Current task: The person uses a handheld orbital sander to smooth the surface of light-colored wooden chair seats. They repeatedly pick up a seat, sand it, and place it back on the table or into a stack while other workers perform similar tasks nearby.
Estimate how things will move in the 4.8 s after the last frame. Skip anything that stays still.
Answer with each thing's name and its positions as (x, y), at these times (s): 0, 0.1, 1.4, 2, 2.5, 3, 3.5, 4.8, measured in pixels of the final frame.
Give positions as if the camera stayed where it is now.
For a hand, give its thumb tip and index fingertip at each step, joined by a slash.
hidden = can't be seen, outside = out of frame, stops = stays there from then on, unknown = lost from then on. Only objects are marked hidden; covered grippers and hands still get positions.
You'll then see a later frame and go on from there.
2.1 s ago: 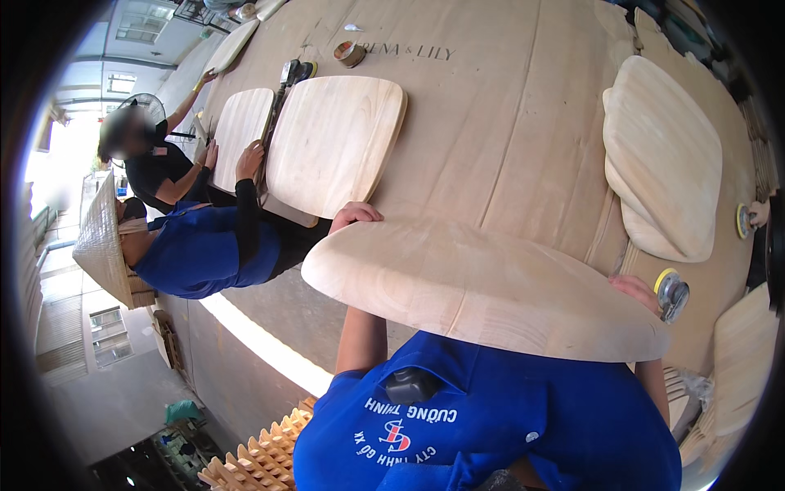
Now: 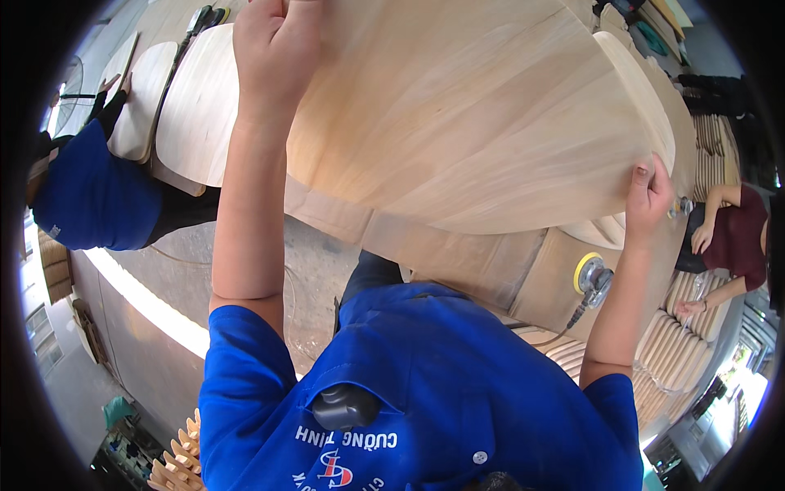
light wooden chair seat: (460, 104) (455, 104) (403, 177) stops
orbital sander with yellow pad: (594, 279) (594, 279) (594, 279) (594, 279) (594, 279) (594, 279) (596, 267) (348, 155)
left hand: outside/(309, 14) outside/(309, 17) (316, 173)/(299, 162) (379, 141)/(374, 109) (356, 176)/(362, 147) (429, 230)/(423, 187) (416, 230)/(408, 192) (374, 257)/(371, 253)
right hand: (639, 164)/(639, 150) (637, 161)/(636, 147) (501, 164)/(520, 143) (499, 162)/(518, 143) (497, 161)/(517, 142) (509, 176)/(519, 156) (592, 275)/(615, 254) (380, 157)/(348, 137)

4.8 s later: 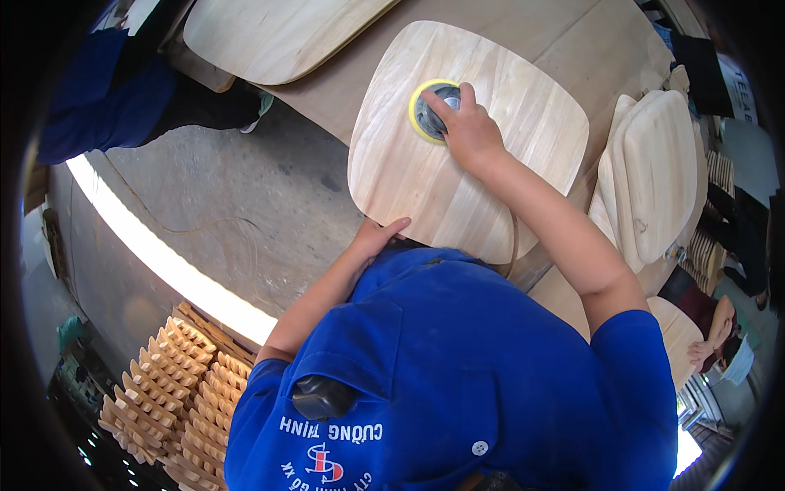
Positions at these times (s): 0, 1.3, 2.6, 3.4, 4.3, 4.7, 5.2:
orbital sander with yellow pad: (439, 110) (429, 119) (499, 58) (405, 170) (524, 154) (533, 225) (568, 291)
left hand: (409, 220)/(400, 214) (400, 221)/(394, 216) (396, 219)/(389, 219) (390, 239)/(389, 221) (388, 207)/(390, 206) (409, 215)/(407, 219) (408, 211)/(407, 203)
right hand: (456, 122)/(431, 90) (438, 133)/(410, 106) (497, 61)/(483, 31) (409, 182)/(375, 168) (518, 169)/(513, 132) (534, 241)/(529, 211) (563, 299)/(586, 281)

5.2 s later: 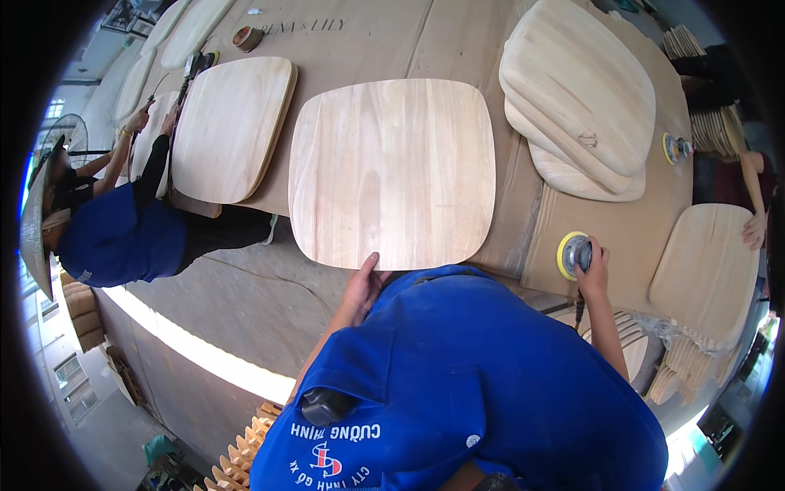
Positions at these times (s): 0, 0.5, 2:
orbital sander with yellow pad: (575, 255) (578, 247) (358, 86)
left hand: (373, 254)/(379, 249) (360, 244)/(364, 235) (371, 249)/(375, 254)
right hand: (578, 267)/(590, 236) (580, 261)/(593, 231) (363, 90)/(344, 70)

